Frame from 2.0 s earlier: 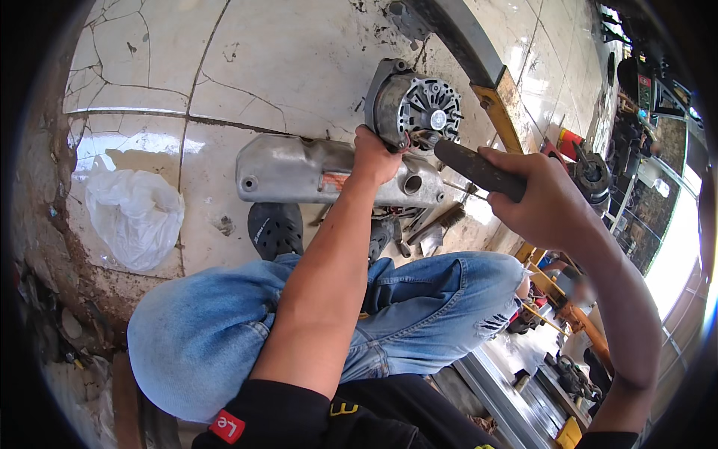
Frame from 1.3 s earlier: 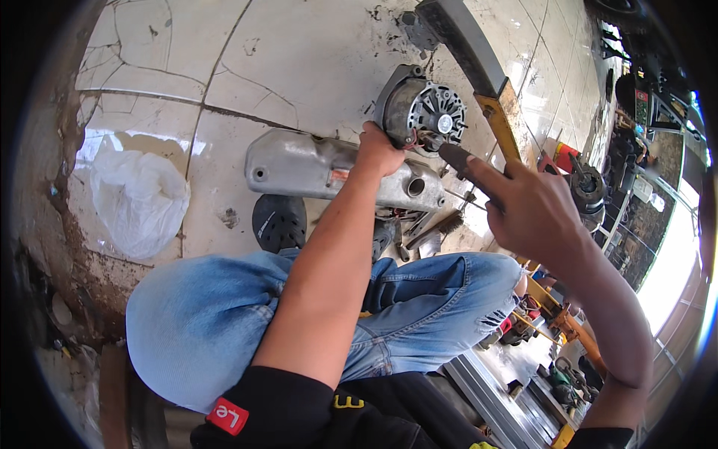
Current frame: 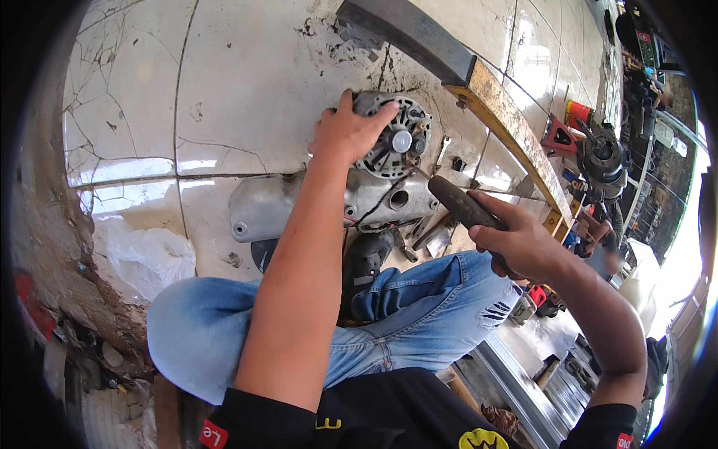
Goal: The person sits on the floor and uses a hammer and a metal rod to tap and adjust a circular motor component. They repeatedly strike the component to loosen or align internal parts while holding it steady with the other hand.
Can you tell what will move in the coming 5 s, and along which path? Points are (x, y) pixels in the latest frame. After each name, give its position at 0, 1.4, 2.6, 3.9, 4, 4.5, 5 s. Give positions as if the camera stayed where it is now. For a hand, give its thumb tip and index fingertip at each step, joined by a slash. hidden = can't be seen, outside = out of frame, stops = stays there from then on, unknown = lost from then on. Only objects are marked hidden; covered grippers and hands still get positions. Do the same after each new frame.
screwdriver with thick dark handle: (466, 210) (455, 205) (479, 195) (481, 182) (485, 181) (483, 173) (484, 174)
left hand: (394, 109)/(345, 93) (391, 108)/(355, 99) (365, 84)/(328, 87) (372, 93)/(337, 95) (369, 96)/(336, 98) (367, 105)/(337, 104) (416, 128)/(375, 109)
right hand: (474, 232)/(472, 200) (478, 239)/(459, 198) (497, 213)/(491, 189) (499, 193)/(492, 176) (509, 180)/(498, 187) (498, 174)/(488, 170) (494, 180)/(487, 169)

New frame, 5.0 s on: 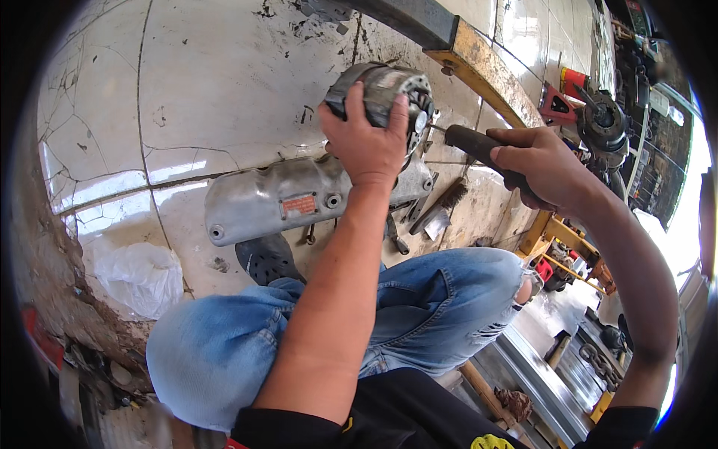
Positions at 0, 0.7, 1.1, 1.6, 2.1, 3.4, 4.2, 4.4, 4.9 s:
round metal alternator: (379, 107) (374, 105) (360, 100) (427, 161) (427, 161) (378, 105) stops
screwdriver with thick dark handle: (485, 149) (511, 174) (518, 213) (581, 257) (553, 211) hidden (496, 201) stops
small silver wrench: (429, 138) (429, 138) (429, 138) (429, 138) (429, 138) (445, 120) (451, 115) (428, 113) (436, 119)
left hand: (403, 102)/(355, 86) (349, 89)/(317, 90) (314, 84)/(288, 89) unknown
right hand: (497, 156)/(487, 144) (513, 195)/(508, 177) (508, 213)/(493, 209) (553, 231)/(546, 200) (539, 201)/(534, 186) (436, 125)/(440, 126) (438, 146)/(448, 121) (428, 149)/(433, 125) (428, 153)/(437, 129)

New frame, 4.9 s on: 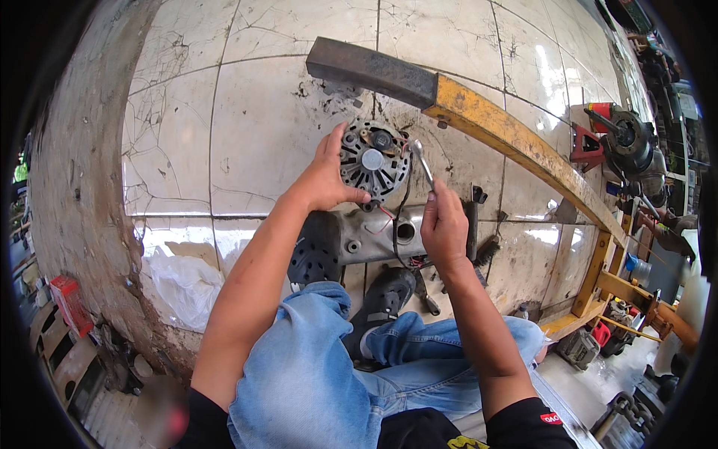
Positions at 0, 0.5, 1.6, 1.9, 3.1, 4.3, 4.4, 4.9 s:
screwdriver with thick dark handle: (472, 226) (472, 226) (472, 226) (472, 226) (472, 226) (493, 217) (479, 213) (449, 172)
small silver wrench: (425, 165) (426, 163) (408, 166) (425, 163) (445, 199) stops
right hand: (427, 199)/(430, 175) (428, 196)/(431, 173) (425, 208)/(419, 168) (427, 205)/(429, 163) (461, 216)/(463, 210) (498, 244)/(502, 211) (500, 239)/(500, 196) (476, 189)/(481, 160)

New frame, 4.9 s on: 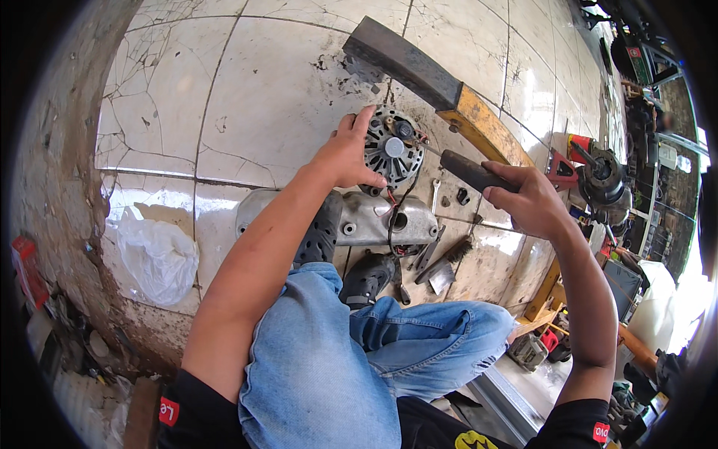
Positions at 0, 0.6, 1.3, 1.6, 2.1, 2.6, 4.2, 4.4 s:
screwdriver with thick dark handle: (477, 176) (479, 165) (469, 155) (473, 153) (470, 143) (472, 144) (458, 201) (429, 202)
left hand: (379, 181)/(369, 104) (381, 181)/(366, 103) (380, 182)/(362, 104) (382, 181)/(367, 104) (381, 180)/(364, 103) (379, 180)/(365, 104) (380, 152)/(355, 104) (389, 102)/(369, 95)
right hand: (491, 194)/(491, 170) (488, 162)/(478, 155) (488, 164)/(486, 170) (496, 165)/(475, 144) (477, 129)/(483, 141) (488, 155)/(482, 126) (461, 217)/(458, 209) (417, 208)/(414, 210)

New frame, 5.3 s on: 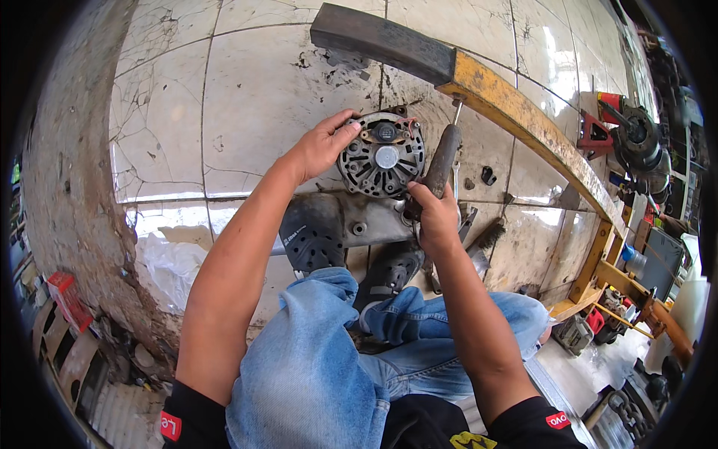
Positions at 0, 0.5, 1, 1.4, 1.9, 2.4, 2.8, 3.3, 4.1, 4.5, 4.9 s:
round metal alternator: (381, 155) (379, 156) (378, 160) (388, 167) (388, 167) (389, 156) (390, 158) (392, 158) (391, 156) stops
screwdriver with thick dark handle: (440, 166) (484, 189) (489, 195) (526, 219) (538, 223) (472, 196) (468, 182) (472, 176) (475, 159) (471, 153) (461, 149)
left hand: (360, 124)/(354, 115) (353, 161)/(347, 131) (354, 151)/(348, 125) (250, 43)/(253, 20) (386, 168)/(338, 26) (406, 184)/(355, 118) (402, 176)/(371, 119) (402, 177)/(372, 121) (404, 179)/(375, 121) (403, 180)/(369, 126) (403, 177)/(362, 127)
right hand: (412, 183)/(420, 179) (492, 219)/(498, 181) (491, 231)/(502, 197) (527, 250)/(534, 214) (535, 241)/(527, 225) (475, 203)/(476, 204) (474, 183)/(478, 192) (475, 171)/(479, 179) (469, 142)/(478, 170) (464, 144)/(472, 164) (453, 146)/(471, 150)

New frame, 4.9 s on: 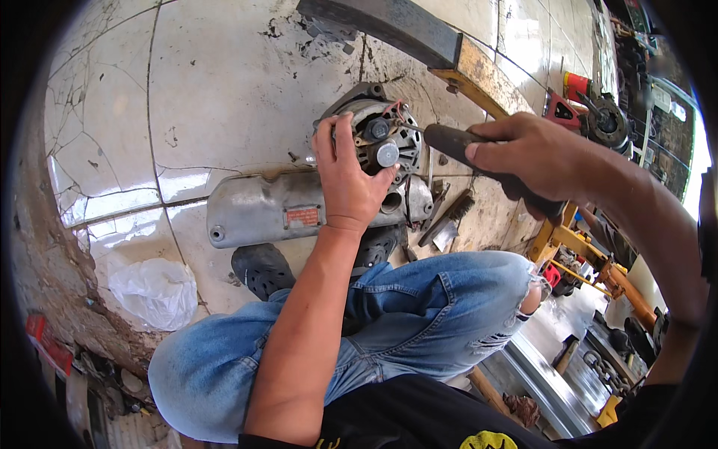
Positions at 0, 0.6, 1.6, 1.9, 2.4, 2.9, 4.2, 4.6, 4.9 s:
round metal alternator: (375, 141) (367, 138) (361, 141) (358, 141) (367, 146) (366, 143) (369, 141) (376, 140) (377, 138)
screwdriver with thick dark handle: (471, 152) (457, 143) (465, 167) (448, 180) (452, 186) (460, 165) (462, 172) (505, 155) (510, 188)
left hand: (389, 164)/(348, 112) (391, 158)/(341, 115) (382, 171)/(337, 120) (381, 175)/(334, 115) (389, 181)/(352, 119) (390, 176)/(355, 117) (394, 173)/(358, 112) (385, 173)/(362, 100) (378, 165)/(359, 87)
right hand: (472, 155)/(475, 149) (467, 158)/(472, 151) (467, 166)/(456, 158) (449, 172)/(437, 182) (454, 193)/(443, 186) (464, 177)/(456, 168) (474, 194)/(464, 151) (508, 172)/(510, 143) (515, 207)/(513, 183)

